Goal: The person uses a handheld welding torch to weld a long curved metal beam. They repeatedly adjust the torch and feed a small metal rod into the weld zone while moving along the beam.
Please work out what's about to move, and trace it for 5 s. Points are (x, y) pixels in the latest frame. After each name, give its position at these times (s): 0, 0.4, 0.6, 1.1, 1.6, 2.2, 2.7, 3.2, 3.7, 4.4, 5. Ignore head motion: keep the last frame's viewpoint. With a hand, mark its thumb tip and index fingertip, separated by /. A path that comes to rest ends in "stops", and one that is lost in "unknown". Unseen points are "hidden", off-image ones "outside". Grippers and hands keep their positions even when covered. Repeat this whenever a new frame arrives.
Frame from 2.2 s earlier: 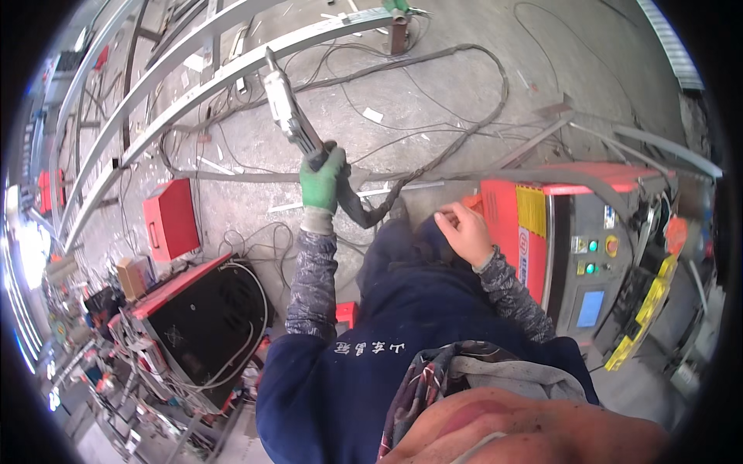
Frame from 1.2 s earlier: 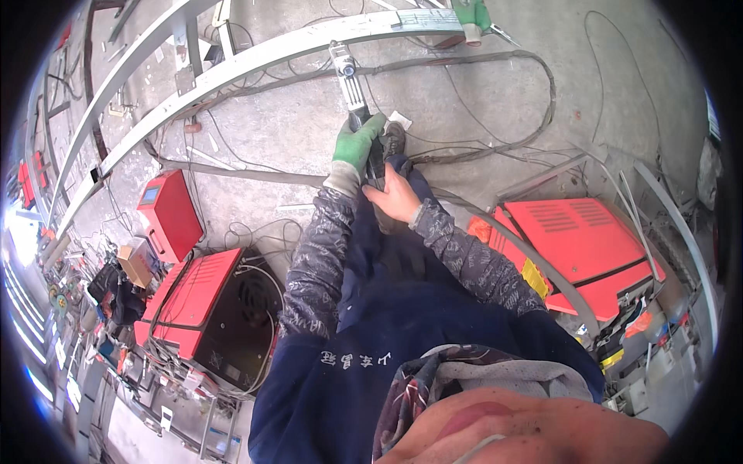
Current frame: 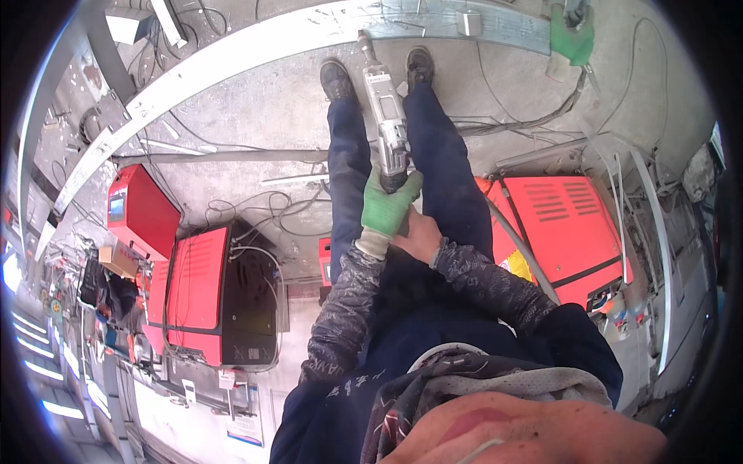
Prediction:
small thin metal rod: hidden hidden hidden hidden hidden hidden hidden hidden hidden (420, 13) (415, 125)
right hand: (388, 240)/(401, 212) (389, 237)/(400, 213) (388, 237)/(398, 212) (390, 228)/(397, 206) (387, 227)/(397, 211) (383, 221)/(395, 206) (413, 183)/(418, 168) (423, 38)/(432, 34) outside outside (430, 116)/(431, 107)

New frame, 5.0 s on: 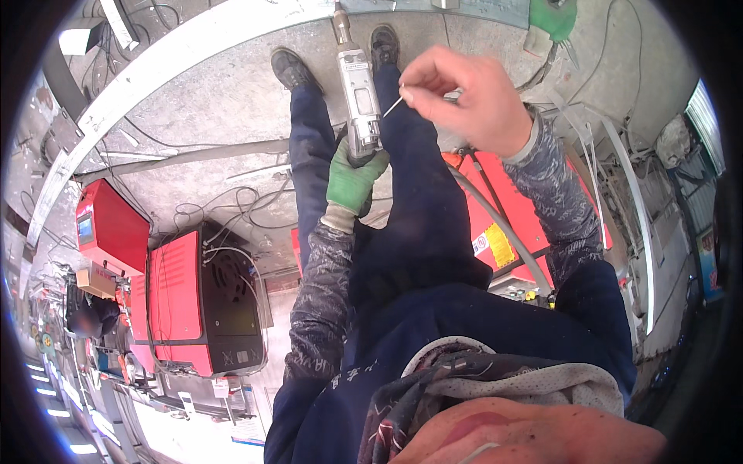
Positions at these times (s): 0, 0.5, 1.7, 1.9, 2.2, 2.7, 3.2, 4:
small thin metal rod: (394, 106) (379, 123) (377, 128) (376, 128) (374, 130) (379, 130) (383, 128) (389, 115)
right hand: (411, 94)/(412, 84) (393, 122)/(395, 111) (379, 145)/(387, 125) (379, 145)/(385, 124) (380, 147)/(382, 123) (392, 136)/(384, 119) (396, 128)/(375, 116) (382, 127)/(354, 100)

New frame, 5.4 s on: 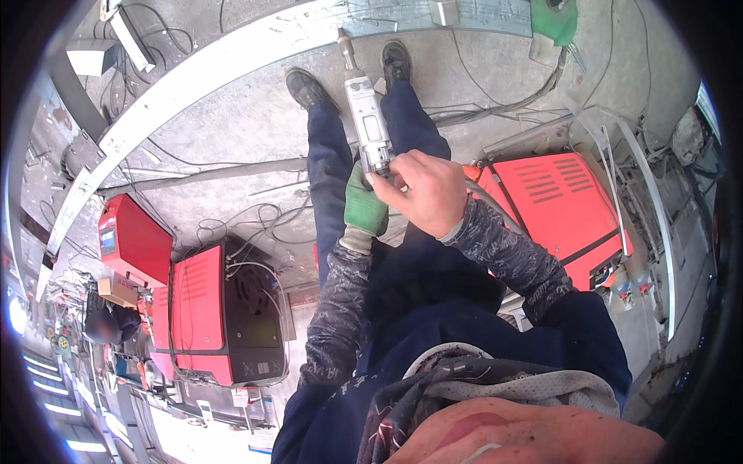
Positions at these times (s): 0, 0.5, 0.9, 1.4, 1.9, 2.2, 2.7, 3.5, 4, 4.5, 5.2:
silver handheld welding torch with black cable: (370, 125) (370, 125) (369, 125) (368, 125) (369, 126) (369, 126) (369, 126) (358, 89) outside outside outside
small thin metal rod: (391, 175) (388, 175) (387, 174) (386, 174) (387, 173) (388, 173) (390, 175) (428, 155) (439, 151) (444, 147) (416, 97)
left hand: (385, 171)/(379, 158) (379, 170)/(377, 157) (380, 171)/(377, 157) (385, 173)/(379, 161) (385, 172)/(379, 160) (387, 173)/(380, 159) (392, 175)/(381, 158) (392, 145)/(378, 129) (358, 50)/(340, 41) (332, 16)/(315, 11) (308, 9)/(294, 7)
right hand: (375, 178)/(398, 179) (376, 176)/(398, 181) (375, 177)/(397, 181) (374, 175)/(401, 181) (375, 174)/(402, 179) (377, 178)/(399, 179) (384, 185)/(396, 174) (426, 158)/(418, 138) (429, 157)/(424, 134) (434, 152)/(430, 130) (331, 102)/(332, 77)

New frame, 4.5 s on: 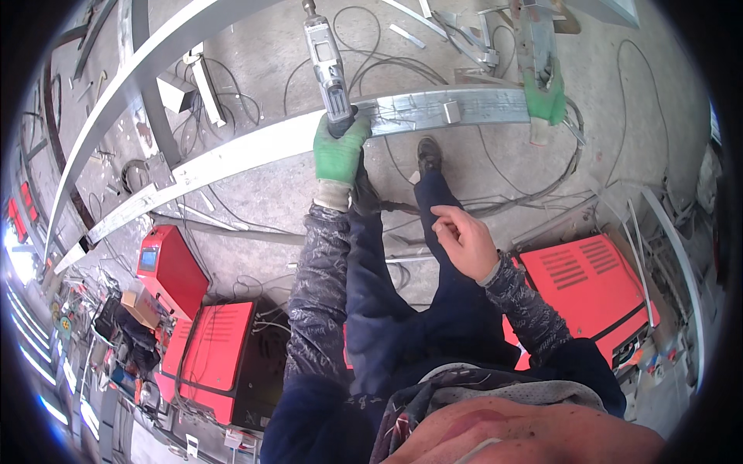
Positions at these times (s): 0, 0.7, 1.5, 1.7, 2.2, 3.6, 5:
small thin metal rod: (447, 225) (422, 183) (384, 126) (368, 103) (325, 74) (309, 96) (313, 87)
left hand: (366, 118)/(355, 112) (351, 109)/(341, 106) stops
right hand: (439, 229)/(436, 211) (366, 186)/(368, 166) (400, 125)/(395, 110) (377, 101)/(374, 78) (336, 61)/(330, 50) (324, 91)/(312, 89) (316, 83)/(321, 67)

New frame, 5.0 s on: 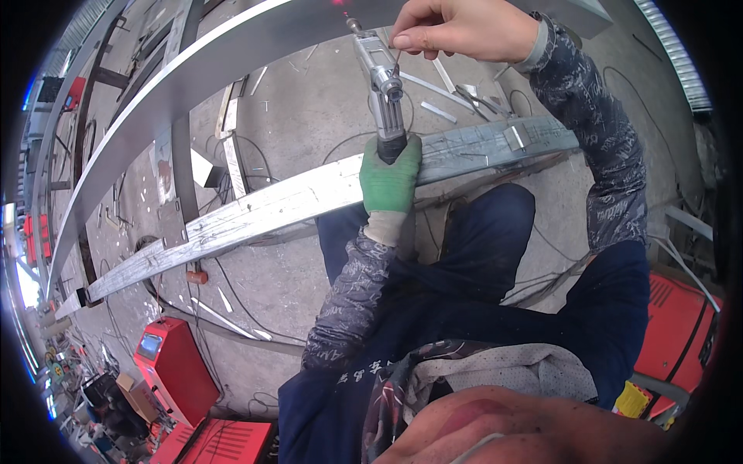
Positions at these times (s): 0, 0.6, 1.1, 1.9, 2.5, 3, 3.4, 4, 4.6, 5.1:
right hand: (406, 44)/(404, 41) (405, 43)/(391, 49) (410, 42)/(393, 50) (393, 42)/(395, 53) (387, 41)/(397, 51) (381, 38)/(394, 51) (380, 36)/(393, 49) (383, 34)/(397, 48) stops

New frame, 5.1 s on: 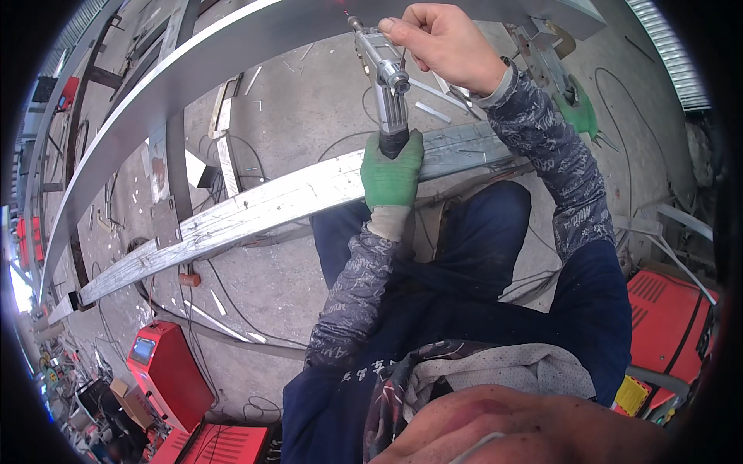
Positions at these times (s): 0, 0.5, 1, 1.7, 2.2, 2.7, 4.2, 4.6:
silver handheld welding torch with black cable: (389, 84) (389, 84) (394, 83) (416, 105) (385, 76) (380, 76) stops
small thin metal rod: (404, 55) (403, 54) (425, 29) (483, 77) (484, 86) (480, 86) (396, 42) (393, 44)
left hand: (417, 134)/(401, 142) (417, 134)/(401, 141) (419, 134)/(403, 140) (445, 166)/(423, 156) (421, 127)/(406, 137) (416, 124)/(399, 134) stops
right hand: (384, 28)/(401, 46) (388, 31)/(397, 47) (430, 10)/(426, 21) (494, 61)/(478, 66) (498, 68)/(481, 74) (490, 71)/(476, 76) (404, 32)/(393, 22) (404, 35)/(392, 27)

